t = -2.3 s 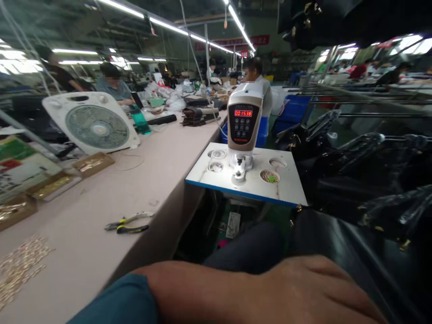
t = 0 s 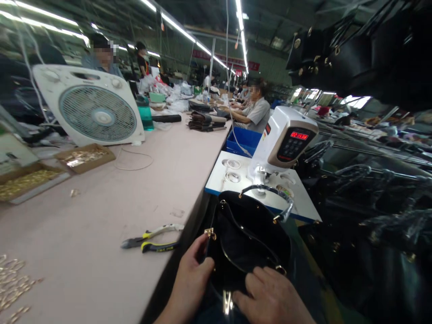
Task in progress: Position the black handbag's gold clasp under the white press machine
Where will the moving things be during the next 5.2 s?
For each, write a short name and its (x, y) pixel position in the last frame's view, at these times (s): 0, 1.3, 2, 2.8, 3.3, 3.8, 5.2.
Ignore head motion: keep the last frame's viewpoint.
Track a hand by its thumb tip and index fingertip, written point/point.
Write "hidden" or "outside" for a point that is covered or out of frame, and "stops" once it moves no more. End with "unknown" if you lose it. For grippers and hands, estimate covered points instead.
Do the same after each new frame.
black handbag with gold clasps: (250, 248) (263, 247) (253, 270) (271, 226) (261, 235) (279, 268) hidden
left hand: (214, 259)/(215, 232) (239, 200)/(257, 198) (269, 256)/(261, 253) (261, 227)/(262, 221) (267, 222)/(265, 214) (269, 231)/(275, 235) (260, 212)/(261, 211)
right hand: (243, 283)/(242, 297) (282, 220)/(276, 221) (269, 247)/(264, 235) unknown

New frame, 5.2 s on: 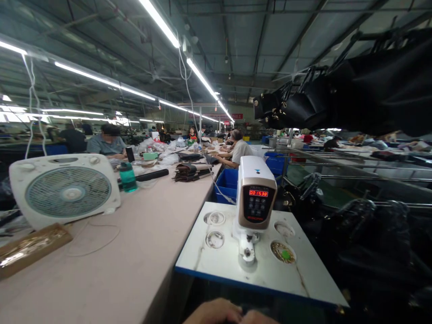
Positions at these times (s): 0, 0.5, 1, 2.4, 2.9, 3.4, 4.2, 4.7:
black handbag with gold clasps: hidden hidden outside outside (249, 300) (252, 322) (251, 309) (250, 310)

